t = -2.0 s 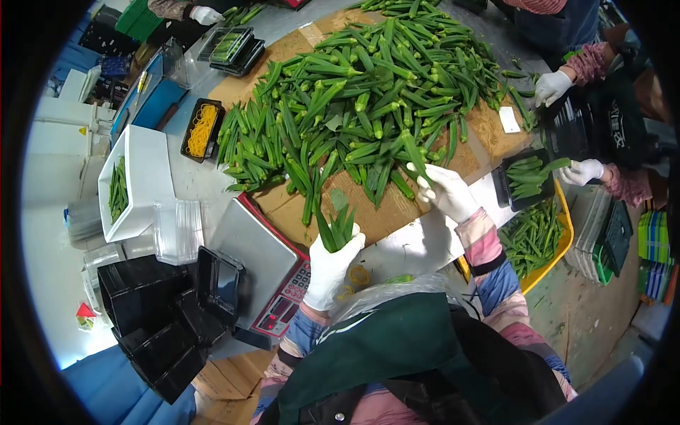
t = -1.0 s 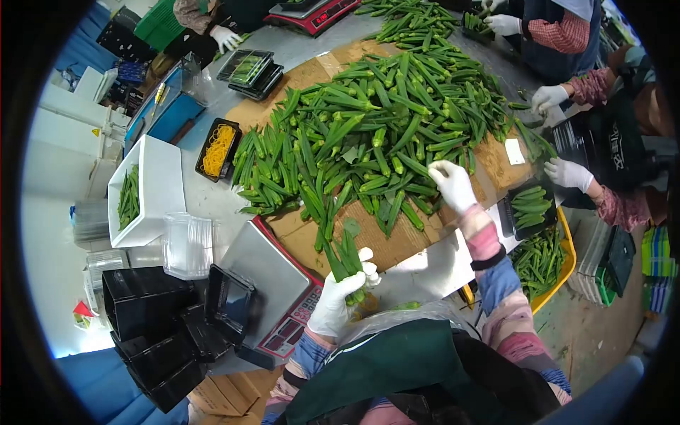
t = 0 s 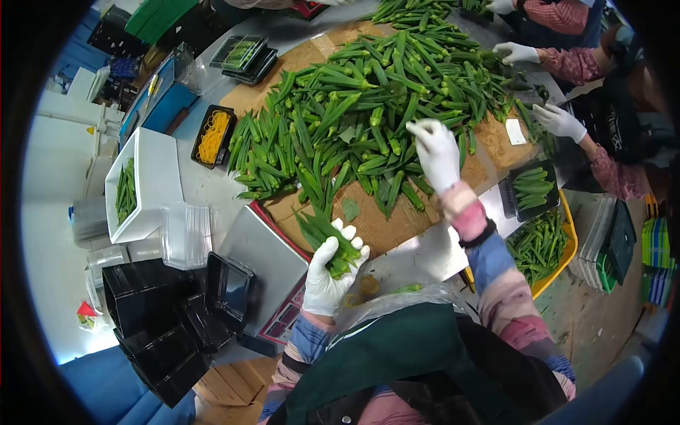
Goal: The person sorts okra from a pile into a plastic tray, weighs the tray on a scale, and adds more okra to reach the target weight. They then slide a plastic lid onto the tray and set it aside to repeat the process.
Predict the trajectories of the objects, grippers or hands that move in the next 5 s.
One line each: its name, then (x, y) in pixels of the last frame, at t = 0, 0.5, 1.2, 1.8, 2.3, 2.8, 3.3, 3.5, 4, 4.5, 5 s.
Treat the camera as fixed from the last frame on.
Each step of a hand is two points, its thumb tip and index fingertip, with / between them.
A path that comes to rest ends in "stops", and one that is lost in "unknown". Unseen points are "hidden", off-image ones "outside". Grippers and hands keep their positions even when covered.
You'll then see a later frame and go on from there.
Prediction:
black plastic tray: (229, 289) (229, 289) (229, 289) (229, 289) (229, 289) (229, 289) (229, 289) (229, 289) (229, 289) (224, 298) (250, 278)
bunch of okra: (330, 244) (339, 240) (340, 229) (351, 231) (322, 232) (320, 228) (324, 245) (321, 260) (227, 281) (251, 273) (251, 273)
pair of okra pods: hidden hidden hidden hidden hidden (346, 120) (383, 202) (374, 226) (232, 293) hidden hidden
left hand: (333, 241)/(339, 223) (339, 237)/(344, 219) (345, 230)/(348, 214) (353, 231)/(358, 212) (317, 233)/(322, 214) (315, 233)/(319, 216) (318, 260)/(324, 236) (316, 280)/(323, 255) (224, 305)/(215, 290) (204, 346)/(200, 331) (232, 302)/(213, 291)
right hand: (419, 140)/(408, 127) (437, 136)/(425, 140) (413, 93)/(412, 77) (402, 195)/(393, 187) (343, 111)/(330, 99) (350, 140)/(350, 133) (401, 211)/(378, 209) (387, 239)/(364, 231) (245, 308)/(228, 285) (219, 273)/(212, 269) (345, 109)/(339, 102)

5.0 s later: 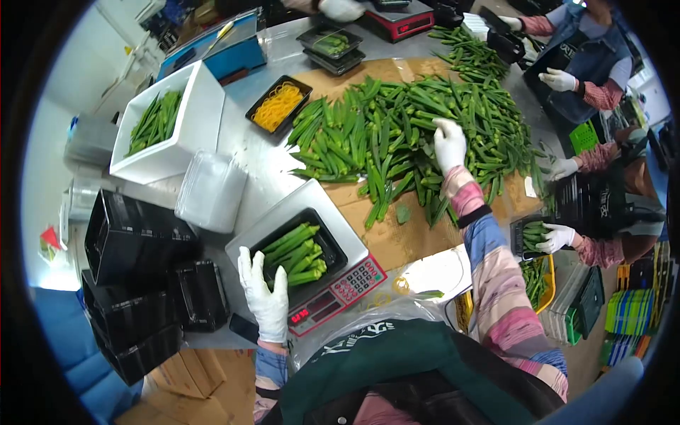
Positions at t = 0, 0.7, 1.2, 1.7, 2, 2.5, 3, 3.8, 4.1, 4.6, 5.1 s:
okra pod: hidden hidden (449, 126) (370, 235) (372, 242) (364, 245) (363, 244) (332, 279) (340, 299) (332, 288) (363, 312)
pair of okra pods: hidden (423, 119) (437, 133) (352, 259) (361, 271) (344, 268) (341, 269) hidden hidden hidden hidden
left hand: (280, 273)/(260, 255) (309, 259)/(295, 236) (310, 261)/(296, 237) (351, 247)/(366, 232) (333, 259)/(362, 247) (346, 260)/(355, 248) (343, 255)/(351, 244) (280, 293)/(265, 268) (306, 312)/(305, 300) (304, 312)/(299, 304) (365, 316)/(365, 299)
right hand: (437, 129)/(434, 122) (432, 131)/(438, 120) (442, 144)/(445, 139) (367, 258)/(351, 261) (376, 264)/(349, 268) (362, 273)/(350, 277) (360, 270)/(348, 272) (345, 298)/(339, 290) (367, 300)/(356, 288) (379, 273)/(368, 269) (374, 306)/(370, 302)

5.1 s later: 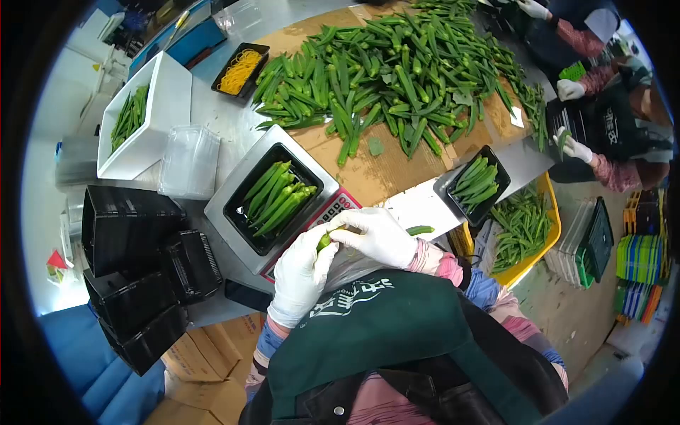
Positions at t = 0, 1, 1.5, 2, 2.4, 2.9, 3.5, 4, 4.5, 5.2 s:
curved knife with wooden handle: hidden (241, 308) (261, 278) (223, 306) (247, 289) (455, 237) (516, 257) (508, 311) (437, 223) (407, 200)
okra pod: (326, 240) (320, 278) (266, 280) (218, 331) (219, 351) (408, 256) (514, 258) (545, 284) (460, 192) hidden
left hand: (330, 245)/(327, 226) (318, 289)/(313, 285) (272, 282)/(261, 278) (228, 324)/(223, 317) (233, 327)/(216, 314) (431, 244)/(432, 244) (517, 265)/(506, 264) (547, 291)/(544, 284) (461, 203)/(468, 175) (195, 229)/(186, 217)
right hand: (337, 232)/(334, 229) (326, 261)/(331, 269) (294, 290)/(295, 290) (289, 304)/(287, 297) (284, 319)/(274, 298) (450, 256)/(454, 245) (507, 272)/(516, 268) (509, 303)/(507, 304) (436, 234)/(440, 225) (419, 208)/(419, 194)

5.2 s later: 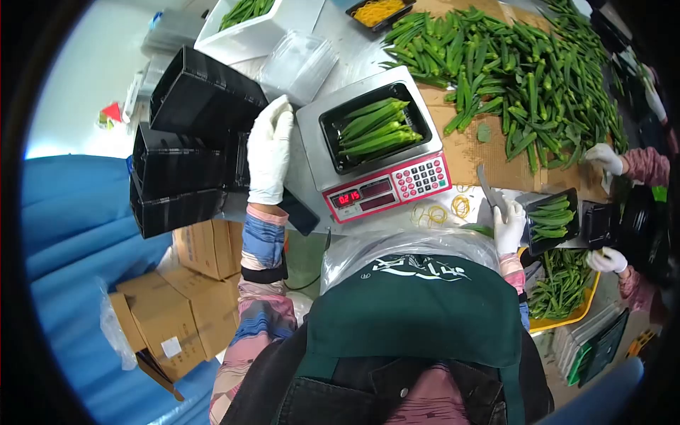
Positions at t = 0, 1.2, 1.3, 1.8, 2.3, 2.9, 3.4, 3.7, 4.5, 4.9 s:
clear plastic lid: (297, 66) (290, 54) (292, 56) (299, 58) (298, 60) (299, 61) (298, 63) (294, 60) (335, 23) (398, 136)
left hand: (289, 115)/(285, 102) (284, 72)/(284, 68) (293, 68)/(291, 66) (303, 69)/(301, 71) (303, 68)/(298, 72) (304, 66)/(301, 66) (302, 65)/(305, 64) (301, 64)/(302, 60) (286, 41)/(292, 35) (345, 125)/(343, 103)
right hand: (497, 210)/(503, 197) (451, 152)/(446, 144) (450, 152)/(447, 144) (464, 160)/(461, 152) (461, 161)/(458, 154) (459, 161)/(456, 154) (460, 160)/(457, 154) (460, 161)/(457, 155) (459, 116)/(480, 70) (450, 121)/(459, 101)

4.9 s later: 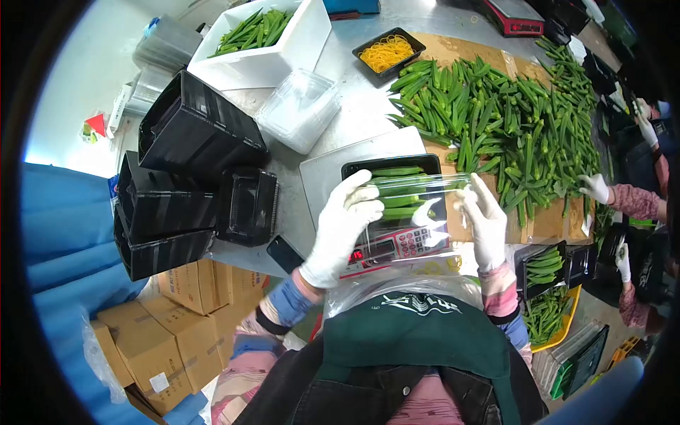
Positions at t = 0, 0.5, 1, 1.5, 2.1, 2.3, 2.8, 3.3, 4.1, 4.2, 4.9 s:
black plastic tray: (392, 191) (393, 194) (398, 194) (394, 193) (394, 193) (395, 192) (429, 238) (392, 172) (464, 223) (463, 229) (471, 259)
bunch of okra: (396, 193) (393, 195) (398, 196) (394, 196) (394, 196) (397, 195) (430, 241) (395, 178) (464, 228) (463, 233) (471, 263)
clear plastic lid: (416, 215) (392, 192) (398, 192) (394, 193) (394, 193) (395, 192) (429, 238) (393, 170) (467, 223) (466, 229) (471, 259)
yellow rubber band: hidden hidden hidden hidden hidden hidden hidden (457, 260) hidden hidden (515, 228)
left hand: (371, 206)/(365, 177) (350, 179)/(345, 155) (355, 174)/(354, 152) (348, 230)/(350, 221) (331, 175)/(338, 172) (335, 165)/(345, 166) (403, 237)/(405, 212) (369, 206)/(375, 188) (425, 226)/(436, 215) (426, 228)/(434, 218) (457, 255)/(457, 215)
right hand: (464, 202)/(472, 178) (434, 174)/(440, 152) (438, 174)/(439, 155) (448, 218)/(442, 211) (450, 165)/(443, 162) (439, 150)/(429, 154) (462, 188)/(454, 187) (466, 242)/(467, 235) (460, 226)/(458, 214) (465, 228)/(461, 214) (549, 268)/(541, 257)

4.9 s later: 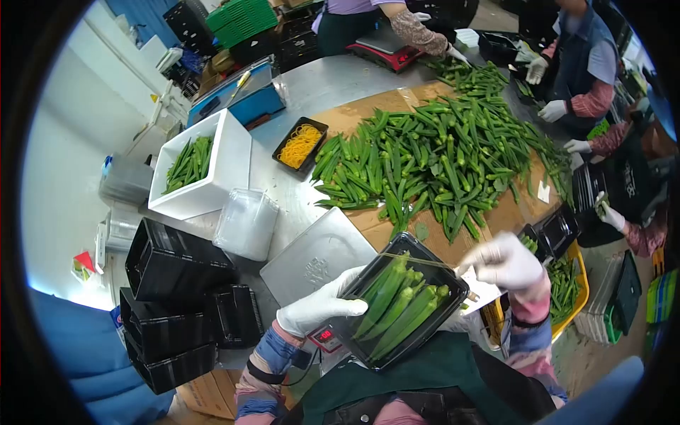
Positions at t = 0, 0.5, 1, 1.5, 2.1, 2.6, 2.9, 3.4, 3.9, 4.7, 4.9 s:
black plastic tray: (399, 302) (361, 191) (341, 101) (343, 107) stops
bunch of okra: (399, 305) (363, 190) (341, 99) (342, 106) stops
black tray of okra: (529, 243) (529, 243) (519, 262) (517, 257) (339, 262) (307, 276) (320, 283) stops
clear plastic lid: (399, 302) (361, 191) (340, 100) (343, 106) stops
yellow rubber band: (422, 261) (363, 193) hidden hidden hidden hidden hidden hidden hidden hidden hidden
left hand: (369, 307)/(375, 271) (339, 195)/(342, 195) (330, 97)/(336, 100) (390, 115)/(384, 109) (303, 279)/(305, 259) (315, 294)/(310, 279) (334, 311)/(324, 294) (308, 288)/(301, 271) (324, 300)/(319, 285) (324, 291)/(315, 271) (333, 283)/(326, 264)
right hand: (472, 279)/(461, 273) (460, 249)/(459, 238) (531, 279)/(540, 275) (527, 275)/(527, 269) (368, 294)/(365, 278) (341, 272)/(328, 260) (346, 274)/(332, 265) (363, 292)/(344, 289) (363, 295)/(348, 291) (392, 216)/(399, 208) (387, 213)/(398, 199)

